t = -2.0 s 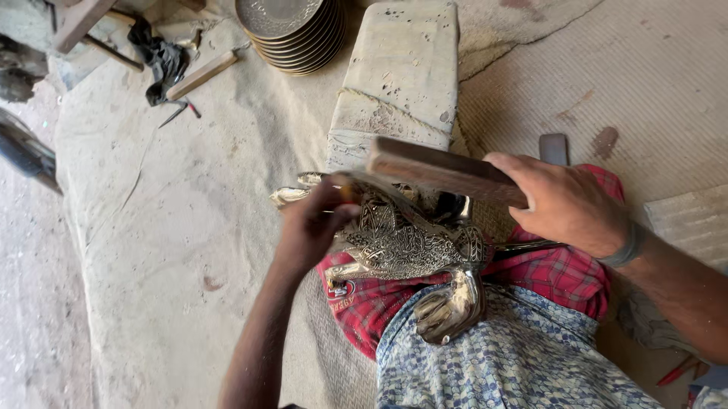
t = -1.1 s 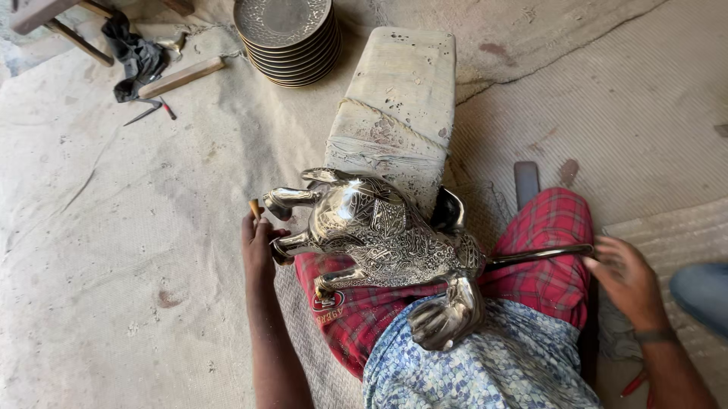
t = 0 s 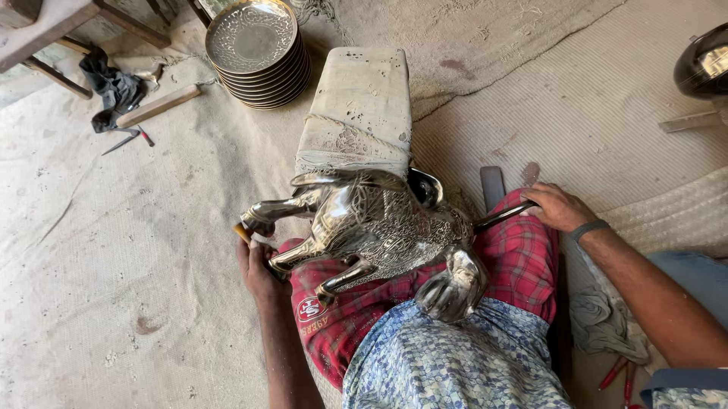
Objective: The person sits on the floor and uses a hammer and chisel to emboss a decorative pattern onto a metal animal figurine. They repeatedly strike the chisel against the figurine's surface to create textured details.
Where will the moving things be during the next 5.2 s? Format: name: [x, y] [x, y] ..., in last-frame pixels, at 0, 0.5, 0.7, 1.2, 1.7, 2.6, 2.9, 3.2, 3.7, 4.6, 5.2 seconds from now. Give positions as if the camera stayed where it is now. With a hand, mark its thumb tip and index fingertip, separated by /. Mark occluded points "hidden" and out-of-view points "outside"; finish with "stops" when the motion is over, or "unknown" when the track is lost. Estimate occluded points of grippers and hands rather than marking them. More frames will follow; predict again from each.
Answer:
engraved metal elephant figurine: [381, 227] [375, 228] [387, 224] [385, 225] [416, 225] stops
dark wooden mallet stick: [562, 327] [562, 327] [562, 327] [562, 327] [562, 327] [598, 252] [543, 190] [496, 142] [483, 152] [479, 145] [486, 153]
small orange-handled chisel: [245, 235] [245, 235] [249, 237] [247, 240] [298, 244] [388, 203] [390, 198] hidden hidden hidden hidden
left hand: [256, 244]/[250, 227] [255, 242]/[250, 230] [261, 245]/[255, 232] [258, 245]/[250, 233] [318, 250]/[290, 234] [400, 210]/[383, 188] [405, 209]/[385, 182] [403, 208]/[379, 183] [397, 212]/[372, 192] [403, 212]/[388, 195] [404, 219]/[386, 200]
right hand: [525, 212]/[518, 193] [512, 199]/[504, 190] [505, 215]/[499, 199] [528, 215]/[518, 198] [565, 259]/[593, 241] [592, 284]/[614, 272] [563, 226]/[577, 183] [514, 142]/[485, 112] [513, 148]/[490, 122] [512, 161]/[496, 115] [522, 169]/[508, 129]

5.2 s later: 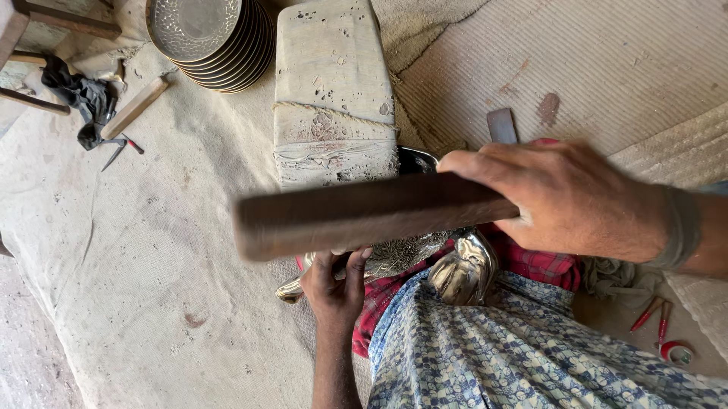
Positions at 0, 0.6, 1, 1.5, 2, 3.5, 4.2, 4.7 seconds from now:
dark wooden mallet stick: [415, 207] [453, 207] [466, 207] [480, 198] [491, 204] [476, 180] [482, 189] [492, 195]
left hand: [364, 251]/[339, 235] [365, 252]/[350, 242] [366, 253]/[354, 239] [368, 253]/[353, 226] [372, 253]/[361, 225] [368, 249]/[352, 212] [371, 254]/[358, 220] [371, 256]/[361, 221]
right hand: [473, 205]/[441, 166] [522, 221]/[487, 165] [540, 219]/[507, 172] [523, 230]/[497, 172] [539, 209]/[496, 166] [521, 194]/[502, 146] [517, 200]/[500, 154] [523, 205]/[506, 157]

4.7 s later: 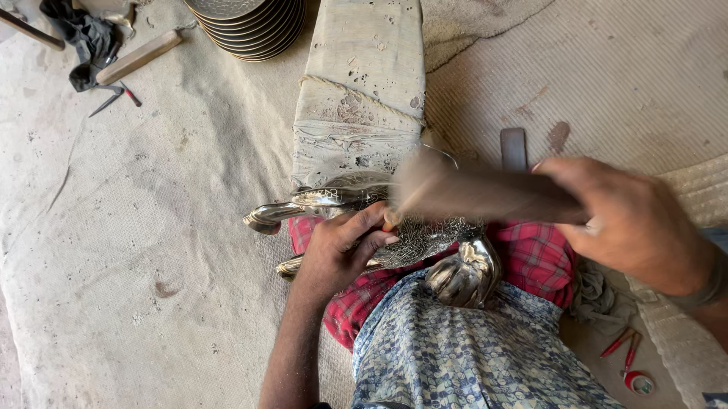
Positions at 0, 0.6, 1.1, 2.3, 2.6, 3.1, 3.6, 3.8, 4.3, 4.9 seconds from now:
dark wooden mallet stick: [523, 199] [495, 208] [508, 183] [555, 130] [523, 184] [523, 187] [528, 184] [528, 192] [600, 163] [582, 204]
left hand: [390, 242]/[387, 205] [387, 237]/[380, 205] [391, 240]/[384, 200] [390, 242]/[388, 203] [391, 243]/[390, 207] [388, 244]/[388, 203] [388, 245]/[389, 207] [388, 246]/[389, 206] [386, 250]/[387, 211] [384, 257]/[389, 222]
right hand: [544, 214]/[539, 166] [525, 239]/[513, 184] [543, 216]/[534, 162] [531, 207]/[537, 186] [546, 186]/[525, 157] [548, 196]/[537, 161] [550, 222]/[556, 157] [559, 223]/[557, 169] [554, 223]/[557, 201] [559, 232]/[565, 219]

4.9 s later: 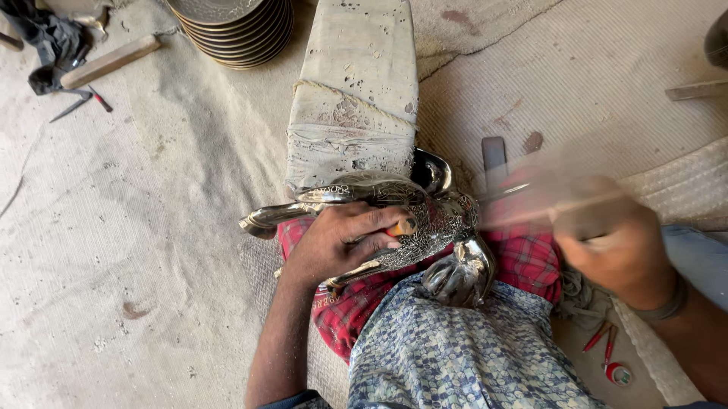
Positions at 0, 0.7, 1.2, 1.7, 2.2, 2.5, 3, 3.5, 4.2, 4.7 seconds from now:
dark wooden mallet stick: [574, 199] [496, 183] [511, 171] [499, 159] [499, 177] [522, 134] [493, 152] [491, 169] [500, 152] [501, 186]
small orange-handled chisel: [399, 228] [388, 203] [388, 209] [391, 203] [388, 204] [391, 198] [393, 194] [392, 197] [397, 200] [393, 209]
left hand: [396, 250]/[402, 215] [398, 224]/[386, 189] [396, 228]/[388, 190] [397, 225]/[390, 182] [395, 223]/[386, 181] [395, 221]/[387, 182] [401, 218]/[388, 175] [396, 218]/[389, 175] [404, 221]/[396, 179] [397, 228]/[396, 191]
right hand: [553, 226]/[560, 213] [517, 213]/[506, 168] [537, 179]/[517, 140] [524, 198]/[514, 151] [531, 194]/[521, 155] [518, 191]/[525, 159] [522, 187]/[512, 142] [524, 190]/[509, 150] [521, 198]/[517, 155] [515, 196]/[514, 165]

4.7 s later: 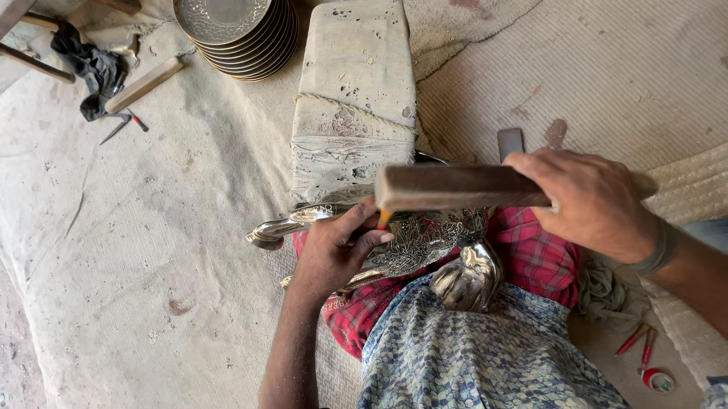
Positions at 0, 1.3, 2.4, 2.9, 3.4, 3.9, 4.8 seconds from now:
dark wooden mallet stick: [500, 186] [495, 179] [490, 165] [489, 148] [489, 171] [502, 177] [489, 158]
small orange-handled chisel: [383, 219] [364, 206] [370, 206] [368, 204] [371, 205] [375, 210] [377, 204]
left hand: [388, 238]/[385, 200] [380, 220]/[354, 190] [381, 221]/[363, 192] [382, 224]/[363, 188] [385, 224]/[370, 188] [387, 226]/[378, 200] [385, 230]/[370, 190]
right hand: [518, 195]/[512, 163] [523, 184]/[494, 148] [540, 168]/[504, 117] [535, 190]/[512, 121] [528, 193]/[504, 136] [527, 178]/[503, 142] [521, 199]/[508, 143]

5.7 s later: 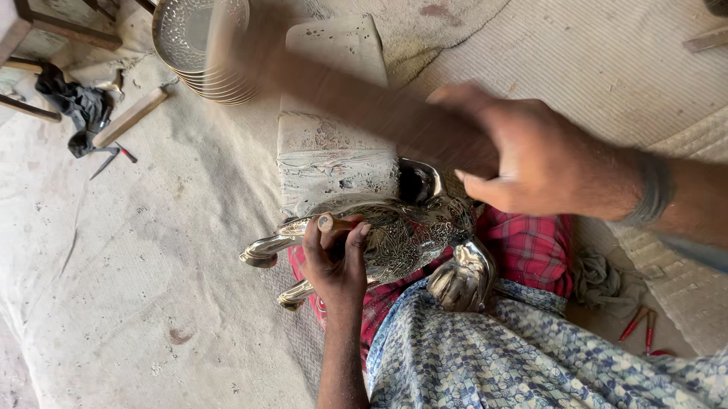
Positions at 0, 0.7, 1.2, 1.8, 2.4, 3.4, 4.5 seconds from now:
dark wooden mallet stick: [392, 114] [474, 157] [483, 162] [462, 176] [407, 127] [477, 165] [452, 169]
right hand: [462, 171]/[435, 114] [483, 143]/[433, 118] [496, 144]/[450, 127] [513, 182]/[460, 135] [465, 183]/[433, 104] [483, 148]/[431, 131] [512, 193]/[459, 124]

